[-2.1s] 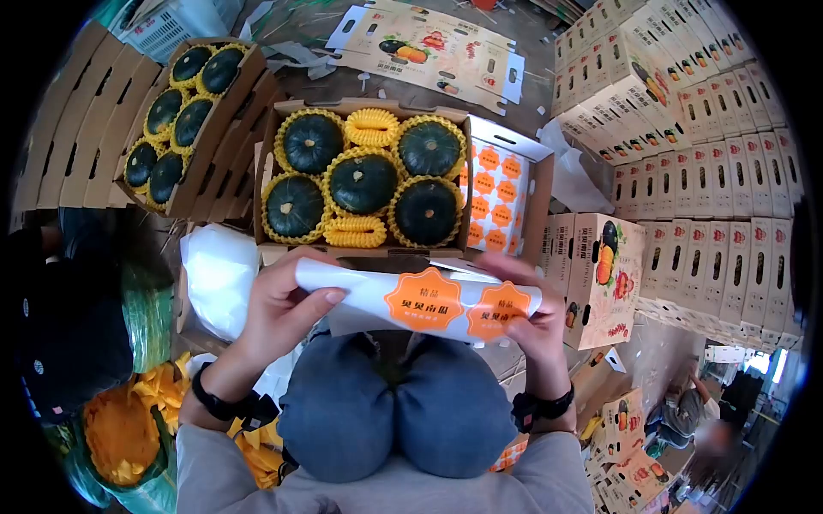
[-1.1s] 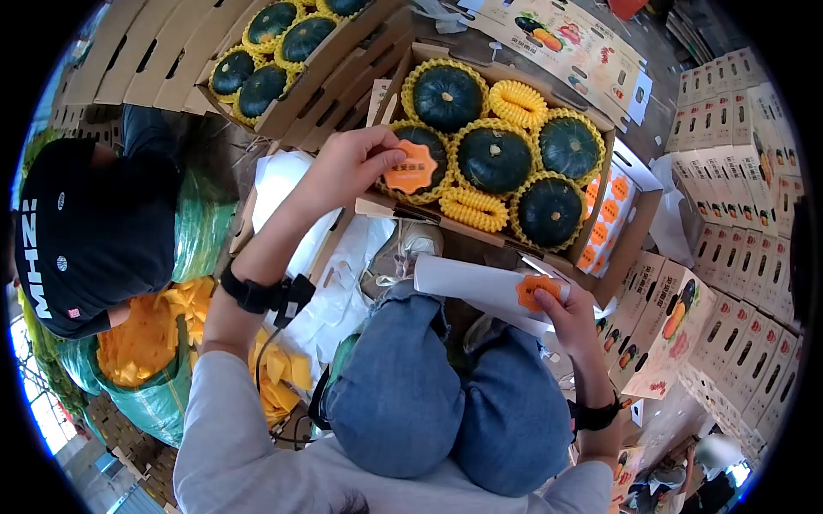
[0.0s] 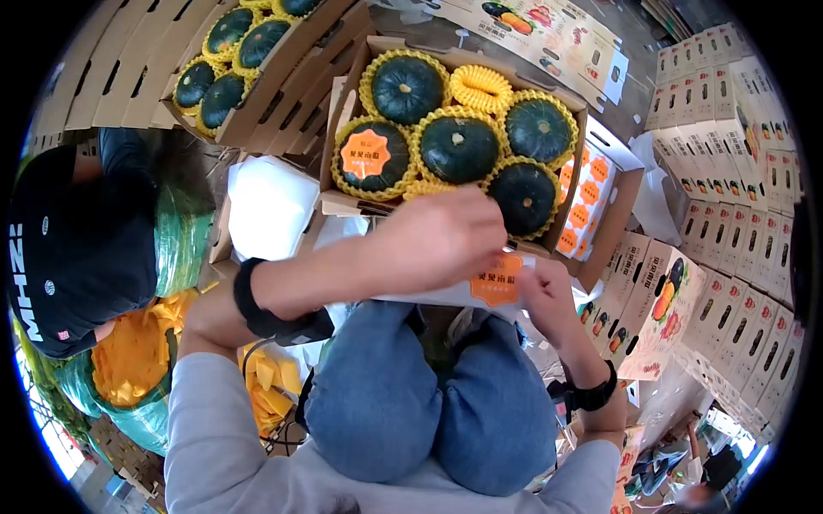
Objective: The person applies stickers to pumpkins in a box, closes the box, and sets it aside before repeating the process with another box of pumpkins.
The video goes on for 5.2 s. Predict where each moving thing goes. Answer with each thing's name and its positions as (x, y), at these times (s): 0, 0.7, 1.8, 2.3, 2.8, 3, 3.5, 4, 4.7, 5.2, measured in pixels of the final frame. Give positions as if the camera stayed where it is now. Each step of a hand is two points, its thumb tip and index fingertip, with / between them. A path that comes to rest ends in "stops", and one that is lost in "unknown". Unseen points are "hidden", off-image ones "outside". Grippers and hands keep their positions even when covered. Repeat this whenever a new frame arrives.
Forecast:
white sticker backing sheet: (453, 289) (447, 282) (357, 248) (259, 212) (278, 214) (283, 215) (287, 215) (274, 220) stops
orange pumpkin sticker: (495, 279) (407, 84) stops
left hand: (477, 262)/(484, 249) (408, 95)/(398, 57) (290, 248)/(300, 240) (238, 266)/(244, 253) (289, 216)/(273, 195) (276, 211)/(263, 198) (261, 182)/(244, 186) (292, 221)/(284, 208) (348, 293)/(344, 291) (378, 266)/(385, 267)
right hand: (506, 264)/(495, 264) (512, 264)/(504, 288) (521, 351)/(479, 320) (560, 285)/(526, 293) (538, 280)/(524, 286) (563, 279)/(548, 287) (563, 270)/(548, 278) (560, 272)/(546, 280) (513, 333)/(510, 334) (512, 310)/(500, 311)

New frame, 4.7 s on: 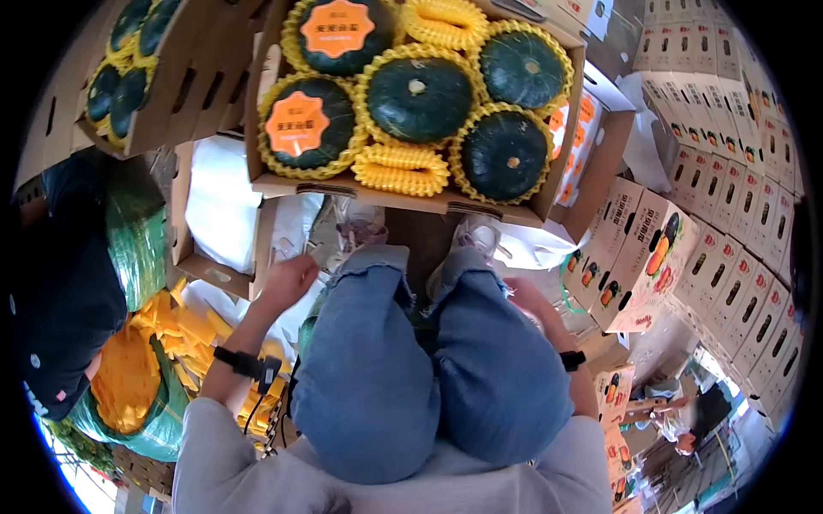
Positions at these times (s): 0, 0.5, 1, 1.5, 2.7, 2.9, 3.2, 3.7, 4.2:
full sheet of orange stickers: (576, 144) (576, 144) (576, 144) (576, 144) (576, 144) (576, 144) (576, 144) (560, 136) (564, 143)
left hand: (313, 272)/(309, 270) (339, 247)/(347, 243) (312, 264)/(322, 278) (341, 263)/(342, 272) (354, 244)/(359, 217) (363, 253)/(363, 220) (349, 252)/(357, 233) (332, 243)/(341, 227) (334, 249)/(348, 233)
right hand: (498, 290)/(495, 289) (497, 275)/(483, 275) (495, 311)/(498, 312) (472, 295)/(478, 292) (472, 261)/(480, 236) (469, 266)/(478, 239) (498, 253)/(504, 236) (553, 171)/(577, 172) (571, 183)/(576, 183)

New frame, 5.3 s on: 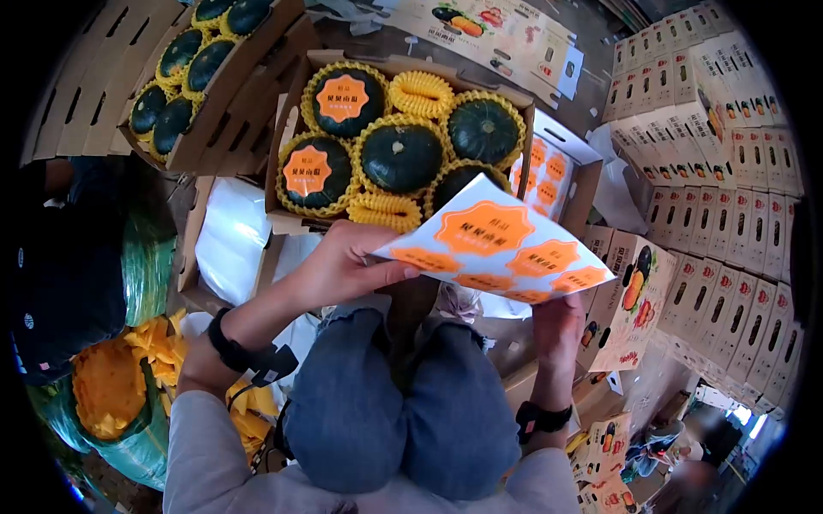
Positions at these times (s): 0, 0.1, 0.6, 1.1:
full sheet of orange stickers: (495, 251) (494, 254) (422, 294) (419, 309)
left hand: (408, 275)/(418, 254) (411, 292)/(423, 268) (363, 336)/(347, 315) (355, 288)/(348, 283)
right hand: (567, 315)/(555, 272) (554, 286)/(547, 262) (506, 289)/(488, 277) (511, 307)/(494, 301)

